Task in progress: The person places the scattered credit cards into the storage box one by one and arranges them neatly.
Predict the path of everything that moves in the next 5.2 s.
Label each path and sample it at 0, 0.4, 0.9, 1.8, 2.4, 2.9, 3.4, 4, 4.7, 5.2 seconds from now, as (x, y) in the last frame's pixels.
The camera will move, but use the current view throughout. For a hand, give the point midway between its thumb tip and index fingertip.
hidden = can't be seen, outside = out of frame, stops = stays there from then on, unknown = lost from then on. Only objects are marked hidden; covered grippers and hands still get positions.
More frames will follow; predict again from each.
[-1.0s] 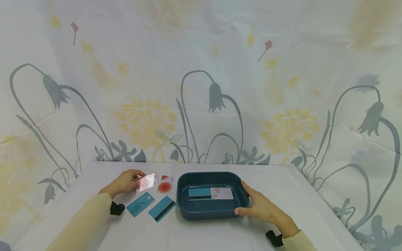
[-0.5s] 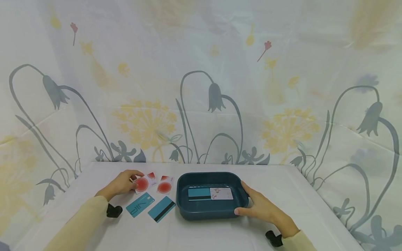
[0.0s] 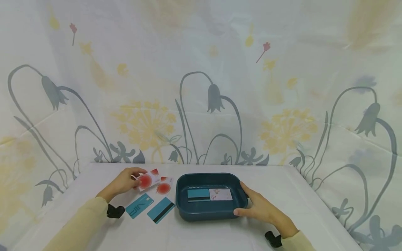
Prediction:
white card with red circle: (148, 180) (157, 174) (168, 170) (197, 180) (211, 192) (219, 200) (222, 202) (224, 204) stops
left hand: (147, 178) (155, 171) (166, 168) (195, 177) (209, 188) (216, 194) (220, 197) (221, 200) stops

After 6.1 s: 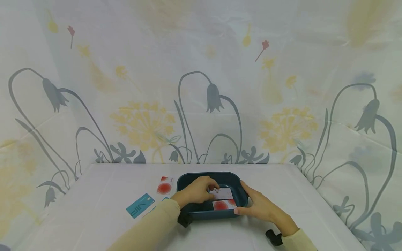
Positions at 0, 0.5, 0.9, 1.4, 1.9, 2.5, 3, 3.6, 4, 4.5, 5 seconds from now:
left hand: (218, 192) (199, 187) (181, 189) (163, 195) (147, 203) (142, 206) (140, 206) stops

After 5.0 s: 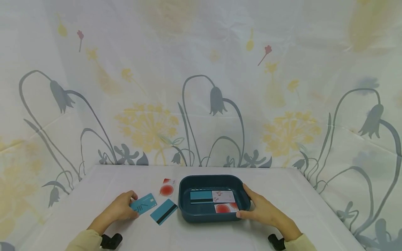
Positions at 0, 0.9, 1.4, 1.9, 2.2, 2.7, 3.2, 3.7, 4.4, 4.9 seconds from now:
teal VIP card: (143, 204) (141, 203) (143, 200) (150, 193) (155, 190) (163, 186) (172, 184) (184, 186) (199, 191) (204, 196)
left hand: (140, 206) (139, 201) (141, 198) (148, 192) (153, 189) (160, 184) (169, 183) (182, 184) (196, 189) (202, 192)

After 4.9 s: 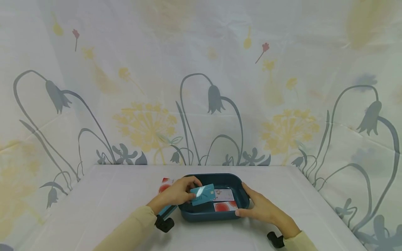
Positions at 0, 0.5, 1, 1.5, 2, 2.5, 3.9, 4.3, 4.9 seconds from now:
teal VIP card: (203, 195) (204, 198) (204, 202) (203, 204) (202, 204) (201, 205) stops
left hand: (201, 191) (203, 193) (202, 198) (202, 199) (200, 198) (198, 198) (200, 203) stops

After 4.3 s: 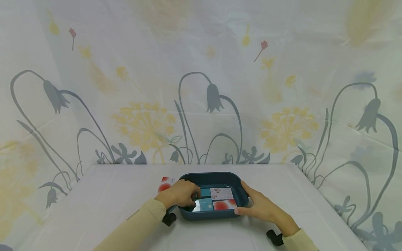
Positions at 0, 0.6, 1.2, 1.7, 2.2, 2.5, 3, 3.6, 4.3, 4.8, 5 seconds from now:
left hand: (200, 201) (201, 200) (201, 198) (196, 189) (184, 183) (176, 183) (171, 184) (173, 185) (171, 187) (167, 186) (167, 186)

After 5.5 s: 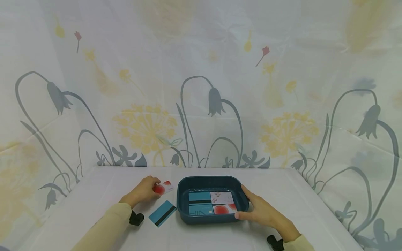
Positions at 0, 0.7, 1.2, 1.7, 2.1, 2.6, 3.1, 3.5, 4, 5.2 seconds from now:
white card with red circle: (163, 188) (164, 188) (164, 188) (165, 188) (165, 189) (166, 190) (166, 190) (166, 190) (165, 190) (173, 174)
left hand: (163, 189) (163, 189) (162, 190) (162, 189) (165, 190) (165, 191) (164, 191) (166, 192) (166, 192) (175, 176)

